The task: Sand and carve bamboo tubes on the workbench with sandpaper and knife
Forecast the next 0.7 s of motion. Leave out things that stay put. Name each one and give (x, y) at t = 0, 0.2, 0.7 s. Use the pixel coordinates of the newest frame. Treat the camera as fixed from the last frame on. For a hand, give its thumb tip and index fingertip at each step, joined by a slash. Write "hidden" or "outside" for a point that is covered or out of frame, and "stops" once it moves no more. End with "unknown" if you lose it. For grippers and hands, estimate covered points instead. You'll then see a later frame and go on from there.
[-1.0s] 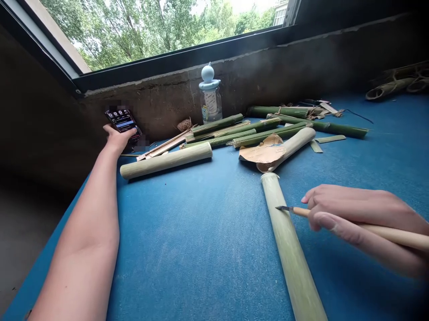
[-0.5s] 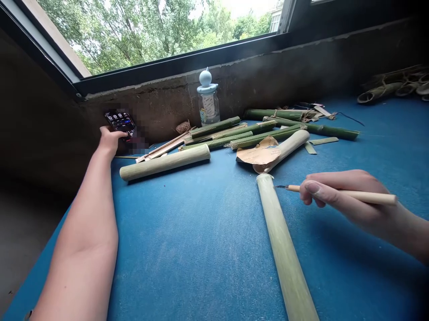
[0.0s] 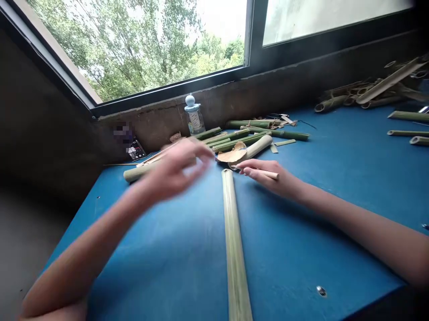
wooden-handled carving knife: (257, 172) (260, 179) (242, 205)
pale green split bamboo piece: (234, 243) (234, 246) (213, 252)
left hand: (209, 167)/(213, 168) (299, 318)/(265, 286) outside
right hand: (246, 172)/(237, 169) (244, 183)/(241, 178) (228, 207)/(221, 209)

